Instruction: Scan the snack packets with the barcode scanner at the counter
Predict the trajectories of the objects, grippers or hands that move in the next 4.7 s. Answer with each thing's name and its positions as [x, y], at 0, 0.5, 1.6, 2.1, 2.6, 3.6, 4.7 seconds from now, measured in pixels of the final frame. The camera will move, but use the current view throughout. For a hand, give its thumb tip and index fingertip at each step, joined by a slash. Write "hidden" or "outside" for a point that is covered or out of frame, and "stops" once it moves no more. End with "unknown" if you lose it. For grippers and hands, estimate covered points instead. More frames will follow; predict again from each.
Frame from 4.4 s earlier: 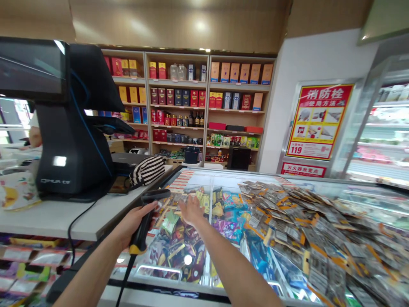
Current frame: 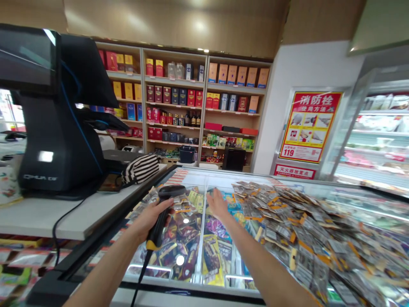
black and yellow barcode scanner: [162, 215] [187, 215] [182, 223] [183, 222] [145, 218] [176, 217] [202, 218]
clear snack packet with orange edge: hidden [252, 207] [233, 197] [235, 199] [207, 200] hidden hidden
left hand: [173, 200]/[173, 206] [197, 200]/[195, 208] [193, 207]/[194, 214] [195, 205]/[196, 214] [158, 200]/[158, 208] [187, 202]/[187, 209] [213, 204]/[211, 212]
right hand: [209, 195]/[214, 190] [258, 205]/[257, 207] [234, 202]/[236, 199] [235, 204]/[238, 202] [209, 203]/[210, 193] [246, 203]/[247, 200] [240, 202]/[242, 199]

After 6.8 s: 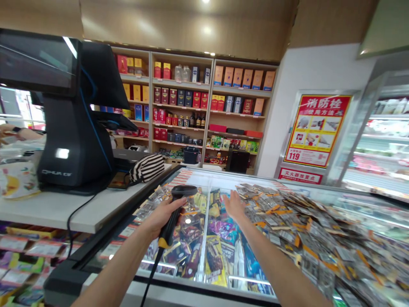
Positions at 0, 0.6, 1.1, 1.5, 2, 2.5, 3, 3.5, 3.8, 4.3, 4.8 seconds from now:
black and yellow barcode scanner: [174, 212] [189, 215] [185, 217] [187, 216] [191, 218] [191, 219] [193, 219] [195, 214] [201, 213] [203, 216] [203, 216]
clear snack packet with orange edge: hidden hidden [236, 223] [240, 202] [240, 200] [240, 197] [242, 198] [244, 197] stops
left hand: [186, 198]/[184, 205] [201, 200]/[198, 208] [196, 202]/[194, 210] [198, 201]/[195, 210] [203, 205]/[202, 213] [203, 205]/[203, 213] [205, 204]/[203, 213] [206, 199]/[204, 207] [211, 199]/[208, 208] [213, 203]/[212, 213] [212, 202]/[211, 212]
right hand: [225, 197]/[231, 192] [236, 212]/[237, 215] [239, 224]/[234, 220] [240, 207]/[239, 204] [239, 206]/[240, 199] [239, 204]/[240, 198] [240, 206]/[242, 200] [242, 206]/[244, 199] [244, 205]/[245, 199] unknown

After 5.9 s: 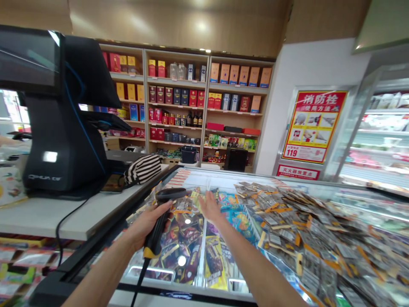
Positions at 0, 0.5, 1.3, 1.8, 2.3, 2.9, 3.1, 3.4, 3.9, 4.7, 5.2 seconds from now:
black and yellow barcode scanner: [160, 220] [190, 219] [180, 221] [189, 214] [199, 221] [199, 220] [180, 213] [160, 216] [164, 218] [196, 218] [200, 223]
clear snack packet with orange edge: hidden hidden [237, 227] [233, 228] [241, 203] [242, 201] [236, 205] [210, 203] hidden hidden hidden
clear snack packet with orange edge: hidden hidden hidden hidden hidden hidden hidden hidden hidden [268, 201] [243, 194]
left hand: [173, 203]/[171, 210] [202, 203]/[199, 212] [191, 205]/[191, 213] [198, 199]/[196, 208] [209, 206]/[208, 213] [210, 204]/[208, 213] [192, 198]/[190, 205] [171, 200]/[170, 207] [175, 202]/[175, 209] [208, 203]/[205, 211] [212, 206]/[210, 214]
right hand: [200, 197]/[207, 191] [266, 201]/[269, 199] [232, 204]/[226, 199] [233, 230]/[238, 224] [240, 208]/[240, 200] [241, 206]/[242, 200] [237, 209]/[240, 198] [214, 205]/[215, 194] [207, 195]/[209, 189] [269, 202]/[271, 201] [246, 201]/[242, 197]

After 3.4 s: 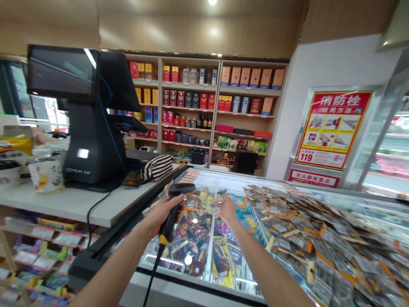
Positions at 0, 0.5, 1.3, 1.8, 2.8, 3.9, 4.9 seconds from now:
black and yellow barcode scanner: [174, 210] [178, 212] [206, 214] [211, 218] [171, 211] [206, 216] [204, 217]
clear snack packet with orange edge: hidden hidden [278, 205] [252, 196] [208, 199] hidden hidden
clear snack packet with orange edge: hidden hidden hidden hidden hidden [270, 212] [247, 201]
left hand: [184, 196]/[183, 203] [188, 198]/[187, 205] [218, 201]/[215, 208] [223, 204]/[220, 211] [182, 195]/[182, 203] [218, 202]/[214, 208] [215, 201]/[213, 210]
right hand: [223, 205]/[224, 195] [216, 195]/[218, 189] [279, 206]/[281, 205] [255, 203]/[251, 199] [212, 204]/[214, 193] [274, 216]/[275, 213] [250, 205]/[250, 199]

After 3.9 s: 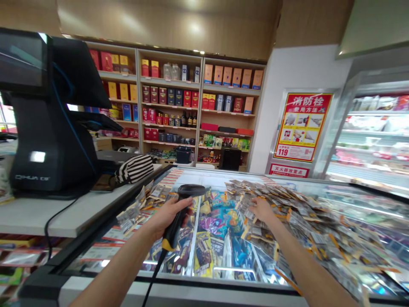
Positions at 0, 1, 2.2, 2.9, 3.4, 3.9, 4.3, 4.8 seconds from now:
black and yellow barcode scanner: [180, 213] [177, 214] [150, 213] [172, 212] [169, 215] [176, 215] [176, 213] [179, 217]
clear snack packet with orange edge: [247, 204] [226, 196] hidden hidden hidden hidden hidden hidden
clear snack packet with orange edge: hidden hidden hidden hidden [223, 203] [232, 194] stops
left hand: [192, 198]/[190, 205] [189, 198]/[187, 207] [161, 197]/[160, 205] [183, 196]/[181, 204] [180, 199]/[179, 208] [187, 200]/[186, 207] [190, 199]/[186, 208] [192, 202]/[189, 213]
right hand: [250, 207]/[251, 205] [228, 199]/[228, 193] [201, 194]/[201, 191] [219, 205]/[219, 203] [226, 212]/[229, 212] [232, 203]/[231, 199] stops

